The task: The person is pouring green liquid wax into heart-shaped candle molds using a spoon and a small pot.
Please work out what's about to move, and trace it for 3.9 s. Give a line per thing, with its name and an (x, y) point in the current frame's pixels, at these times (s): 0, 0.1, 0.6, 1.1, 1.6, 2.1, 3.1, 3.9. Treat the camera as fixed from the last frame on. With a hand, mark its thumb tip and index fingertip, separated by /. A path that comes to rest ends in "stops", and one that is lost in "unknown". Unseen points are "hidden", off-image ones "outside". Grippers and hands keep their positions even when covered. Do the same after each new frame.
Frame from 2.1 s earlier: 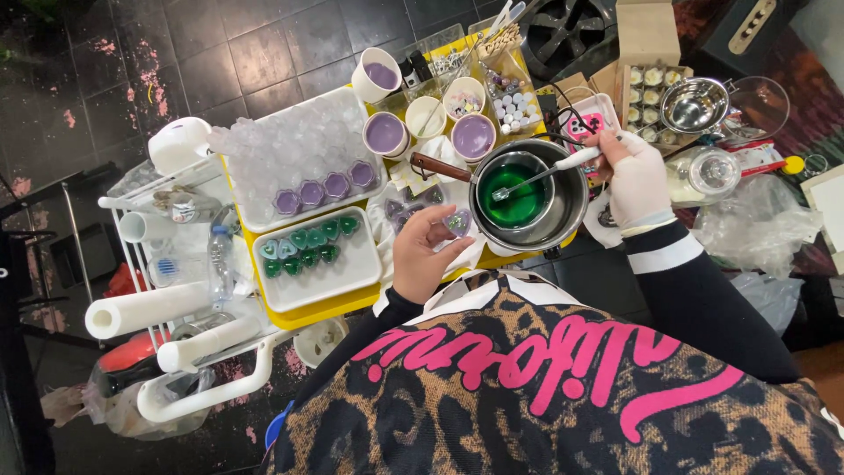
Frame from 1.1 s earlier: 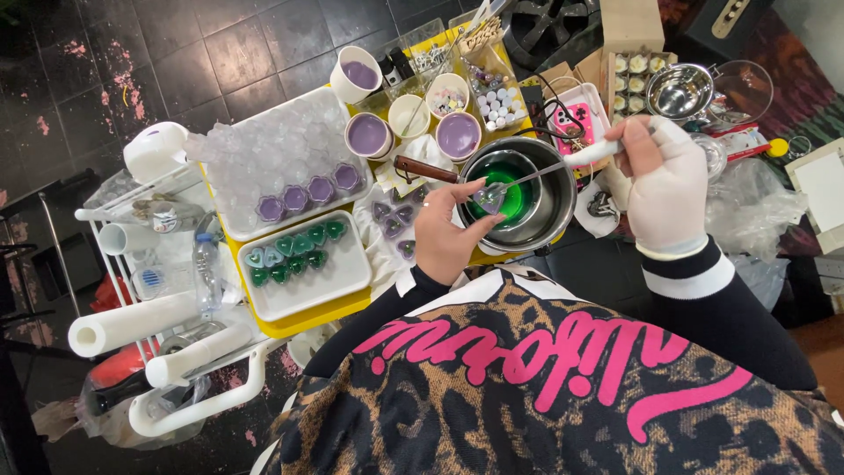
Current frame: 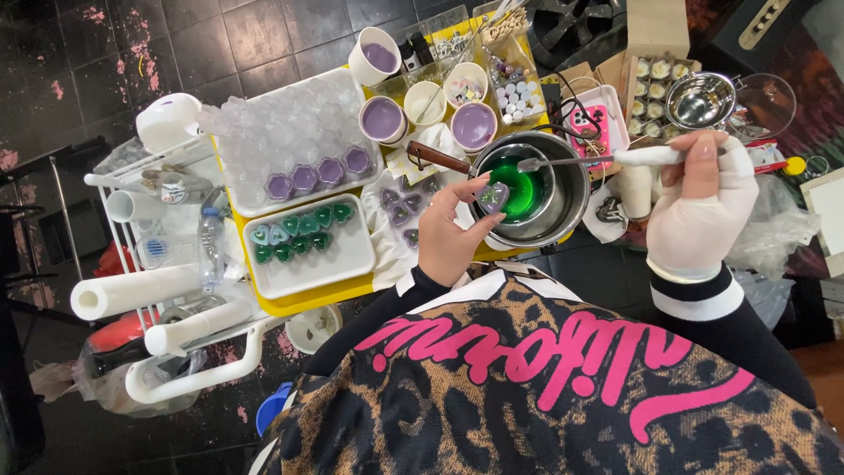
clear heart-shaped candle mold: (493, 197) (491, 197) (484, 202) (491, 207) (495, 215) (493, 217) (494, 198) (503, 193)
long metal spoon with white handle: (609, 158) (605, 156) (587, 159) (579, 161) (562, 165) (555, 159) (596, 150) (574, 180)
left hand: (500, 219)/(482, 185) (498, 218)/(481, 185) (492, 225)/(477, 183) (499, 232)/(485, 194) (503, 239)/(491, 202) (500, 242)/(492, 198) (502, 222)/(486, 187) (512, 214)/(493, 181)
right hand: (708, 140)/(682, 154) (699, 138)/(676, 146) (657, 140)/(637, 146) (640, 144)/(623, 150) (609, 155)/(595, 157) (598, 146)/(584, 151) (677, 118)/(658, 126) (645, 172)/(629, 182)

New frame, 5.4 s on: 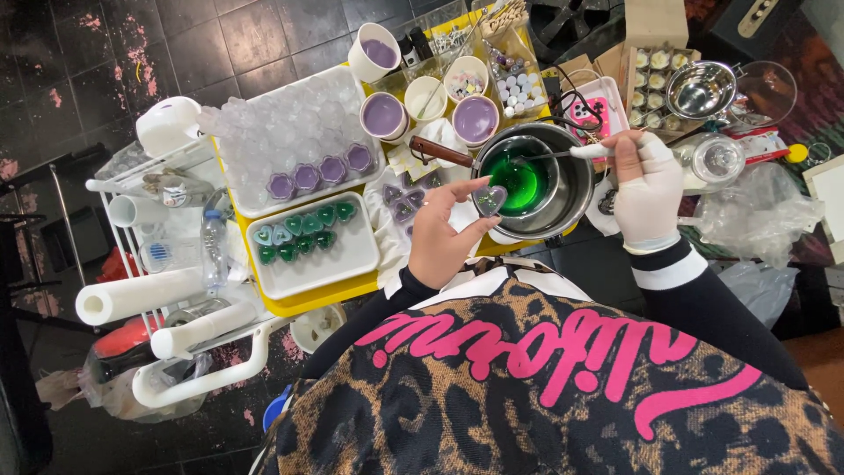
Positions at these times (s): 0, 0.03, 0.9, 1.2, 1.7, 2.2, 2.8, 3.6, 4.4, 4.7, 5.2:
long metal spoon with white handle: (567, 153) (567, 153) (563, 159) (591, 144) (578, 165) (577, 144) (554, 157) (584, 158) (585, 142) (550, 150) (556, 154)
left hand: (496, 224)/(484, 182) (496, 224)/(485, 182) (495, 220)/(480, 183) (502, 215)/(487, 179) (510, 213)/(493, 178) (499, 216)/(480, 181) (487, 222)/(468, 188) (508, 220)/(493, 184) (500, 220)/(482, 184) stops
right hand: (621, 140)/(607, 145) (620, 140)/(605, 144) (621, 123)/(605, 134) (665, 107)/(648, 118) (652, 141)/(634, 150) (635, 114)/(620, 125) (604, 113)/(588, 125) (658, 118)/(638, 130) (669, 106)/(649, 117) (592, 115)/(578, 128) (609, 110)/(593, 125)

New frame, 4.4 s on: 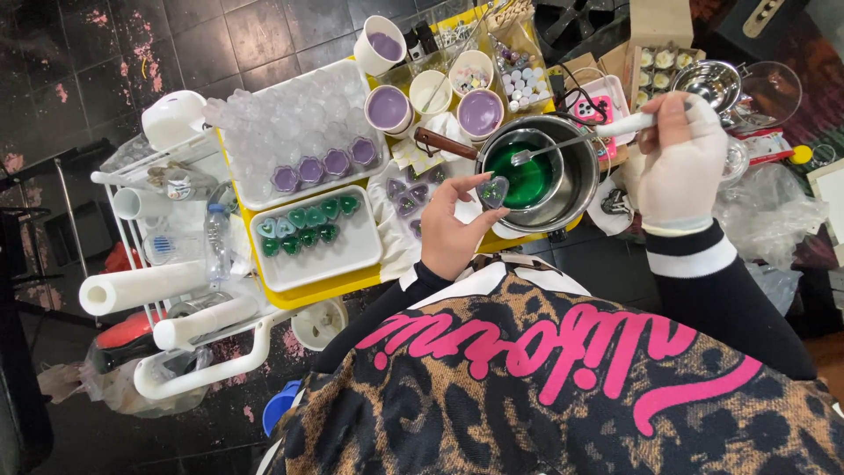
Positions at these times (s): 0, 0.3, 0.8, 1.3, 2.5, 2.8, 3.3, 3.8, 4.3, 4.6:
long metal spoon with white handle: (589, 135) (554, 144) (559, 148) (591, 130) (604, 119) (557, 135) (552, 152) (580, 130) stops
right hand: (674, 98)/(654, 109) (597, 108)/(582, 122) (613, 103)/(597, 118) (673, 82)/(654, 96) (688, 91)/(667, 103) (601, 109)/(590, 114) (601, 105)/(586, 120) (650, 82)/(633, 100) (657, 90)/(636, 103) (662, 87)/(642, 100)

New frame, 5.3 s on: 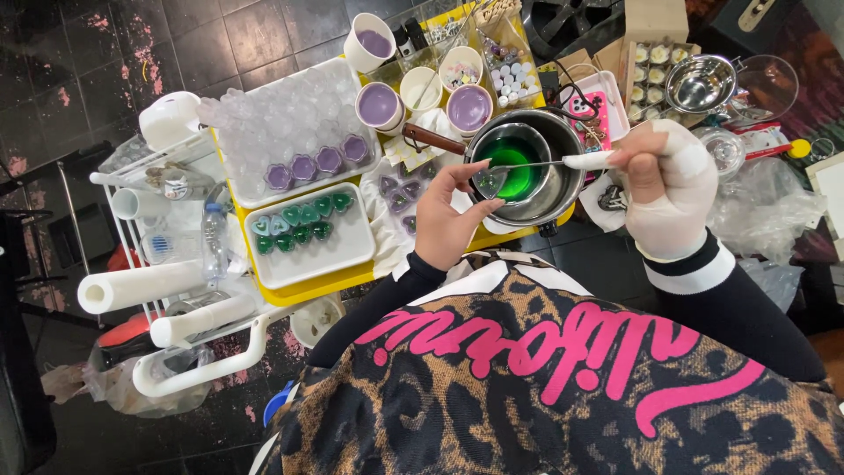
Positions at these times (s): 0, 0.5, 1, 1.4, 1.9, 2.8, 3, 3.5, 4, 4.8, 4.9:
long metal spoon with white handle: (562, 162) (567, 132) (548, 148) (571, 125) (549, 153) (548, 148) (546, 151) (573, 131) (555, 160) (546, 141) (545, 144)
right hand: (634, 160)/(621, 166) (621, 100)/(607, 112) (597, 97)/(581, 114) (641, 73)/(623, 90) (613, 119)/(598, 138) (586, 108)/(575, 121) (592, 105)/(577, 121) (650, 79)/(632, 95) (621, 137)/(609, 154) (583, 103)/(571, 115) (590, 98)/(575, 113)

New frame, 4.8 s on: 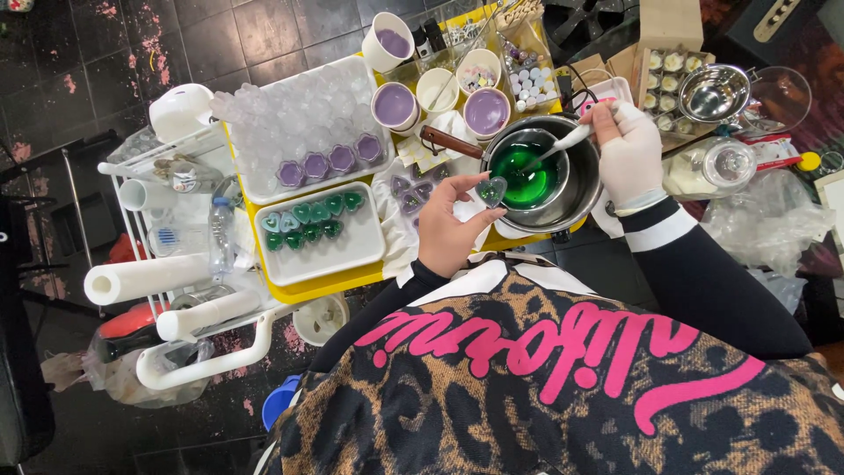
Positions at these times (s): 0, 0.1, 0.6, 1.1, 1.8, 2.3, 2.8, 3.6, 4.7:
long metal spoon with white handle: (557, 146) (556, 149) (589, 134) (575, 154) (595, 135) (558, 152) (587, 133) (575, 156) (560, 152)
right hand: (595, 109)/(583, 122) (603, 105)/(587, 119) (666, 87)/(644, 102) (650, 111)/(629, 126) (680, 101)/(655, 120) (596, 111)/(585, 125) (652, 91)/(636, 104) (649, 118)/(631, 130) (600, 114)/(587, 129)

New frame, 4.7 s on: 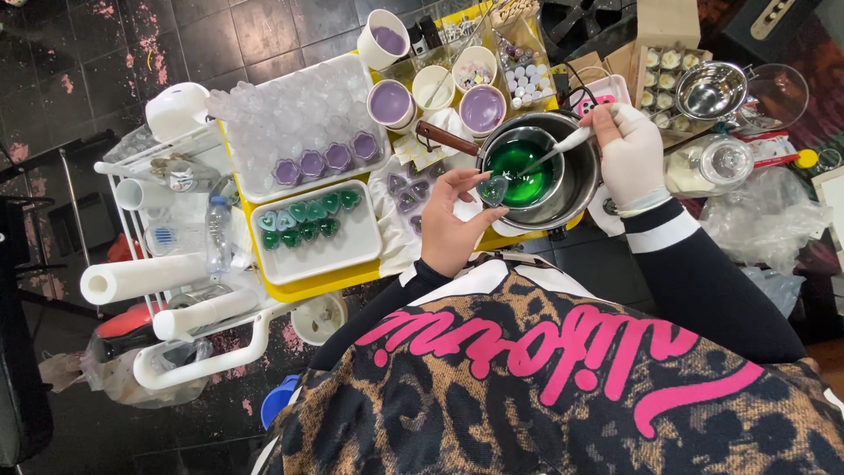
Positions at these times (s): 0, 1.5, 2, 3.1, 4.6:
long metal spoon with white handle: (557, 149) (565, 175) (564, 138) (581, 137) (560, 155)
right hand: (597, 110)/(583, 125) (627, 167)/(618, 178) (609, 112)/(598, 121) (655, 89)/(634, 108) (608, 109)/(594, 125)

